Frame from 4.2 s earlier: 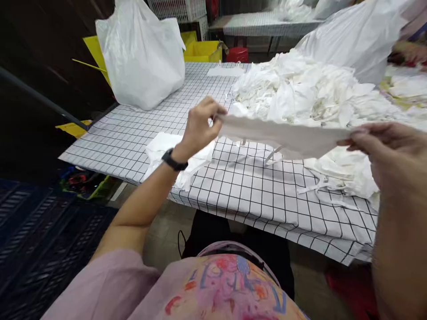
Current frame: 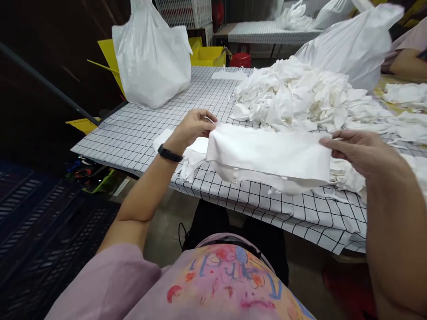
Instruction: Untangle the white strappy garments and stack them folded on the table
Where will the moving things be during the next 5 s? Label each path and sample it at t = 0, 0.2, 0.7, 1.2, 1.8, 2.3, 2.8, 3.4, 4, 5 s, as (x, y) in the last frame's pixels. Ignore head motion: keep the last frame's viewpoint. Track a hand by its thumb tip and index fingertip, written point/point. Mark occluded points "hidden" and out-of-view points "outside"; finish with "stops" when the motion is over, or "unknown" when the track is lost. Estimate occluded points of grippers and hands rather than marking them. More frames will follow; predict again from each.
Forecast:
white strappy camisole top: (268, 156) (253, 170) (250, 165) (194, 168) (189, 149) (191, 150) (193, 148) (187, 145) stops
left hand: (216, 129)/(216, 124) (220, 149)/(225, 145) (216, 148)/(219, 145) (141, 145)/(139, 141) (159, 132)/(160, 128) (165, 131)/(165, 128) (164, 131)/(165, 128) (158, 169)/(157, 169) (155, 153)/(161, 150) (168, 151)/(182, 143)
right hand: (312, 143)/(320, 143) (287, 159)/(291, 159) (285, 161)/(289, 162) (224, 155)/(228, 157) (209, 138)/(213, 142) (212, 139)/(216, 142) (212, 139)/(215, 137) (171, 149)/(169, 144) (172, 151)/(169, 144) (197, 145)/(191, 146)

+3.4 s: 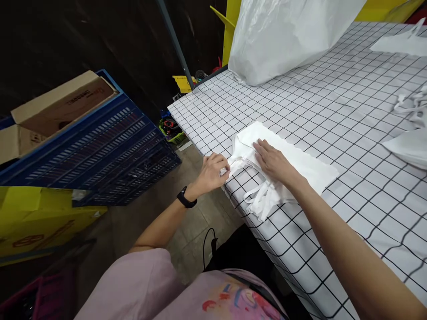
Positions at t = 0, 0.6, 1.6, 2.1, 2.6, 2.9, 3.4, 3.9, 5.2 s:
left hand: (229, 173)/(228, 172) (236, 154)/(243, 151) (252, 158)/(276, 156) (270, 168)/(286, 176) (271, 199)/(264, 196) (267, 220)/(259, 211) (258, 208)/(253, 209) (258, 209)/(254, 204) (258, 216)/(253, 219)
right hand: (255, 154)/(253, 143) (254, 156)/(254, 143) (302, 175)/(290, 169) (293, 189)/(278, 174) (296, 191)/(289, 179) (296, 192)/(288, 179) (297, 194)/(286, 176) stops

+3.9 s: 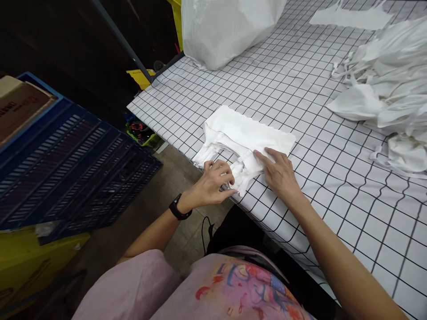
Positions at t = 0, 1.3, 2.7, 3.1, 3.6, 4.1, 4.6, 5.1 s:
left hand: (236, 186)/(233, 183) (236, 193)/(234, 196) (238, 191)/(235, 192) (237, 190)/(237, 190) (235, 187)/(230, 185) (221, 182)/(225, 182) (227, 185)/(220, 174) (228, 184)/(223, 179)

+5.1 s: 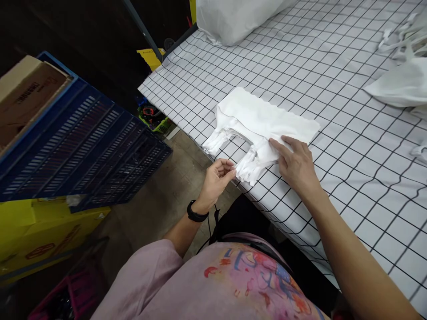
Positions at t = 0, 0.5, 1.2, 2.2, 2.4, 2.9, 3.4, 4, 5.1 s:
white strappy camisole top: (263, 123) (263, 124) (266, 126) (262, 125) (261, 126) (260, 126) (247, 116) stops
left hand: (239, 171)/(233, 166) (239, 174)/(233, 169) (208, 151)/(207, 145) (217, 152)/(215, 141) (252, 161)/(259, 145) (267, 161)/(278, 141) (308, 179)/(327, 168) outside unknown
right hand: (282, 156)/(271, 140) (283, 155)/(271, 140) (280, 156)/(268, 139) (284, 154)/(274, 138) (287, 154)/(281, 138) (289, 170)/(287, 151) (396, 258)/(393, 236) outside unknown

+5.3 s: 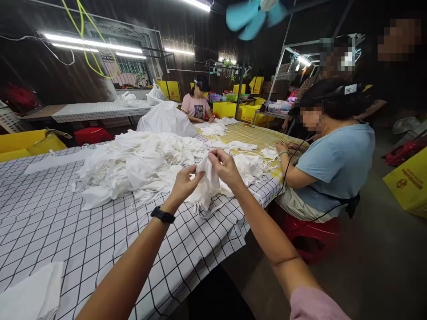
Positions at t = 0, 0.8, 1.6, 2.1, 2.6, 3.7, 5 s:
white strappy camisole top: (207, 182) (212, 162) (226, 143) (226, 159) (225, 186) (126, 230) (155, 262)
left hand: (204, 172)/(202, 176) (205, 160)/(197, 164) (205, 168)/(205, 167) (201, 179)/(201, 178) (203, 169)/(213, 172) (75, 228)/(81, 236) outside/(123, 316)
right hand: (208, 154)/(208, 158) (217, 124)/(218, 129) (238, 95)/(238, 102) unknown

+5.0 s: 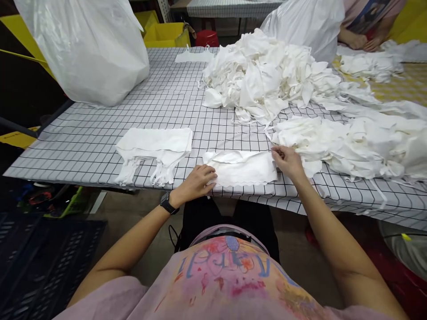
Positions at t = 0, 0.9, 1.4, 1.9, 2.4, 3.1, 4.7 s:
white strappy camisole top: (240, 168) (249, 158) (250, 136) (243, 137) (246, 141) (241, 147) (238, 179)
left hand: (215, 182)/(217, 180) (201, 152)/(205, 152) (194, 123)/(195, 119) (192, 125)/(195, 130) (209, 133)/(195, 138) (201, 125)/(193, 130) (197, 194)/(203, 201)
right hand: (273, 153)/(270, 151) (292, 148)/(287, 141) (302, 118)/(307, 114) (289, 128)/(288, 128) (290, 119)/(294, 119) (277, 128)/(282, 129) (275, 193)/(274, 197)

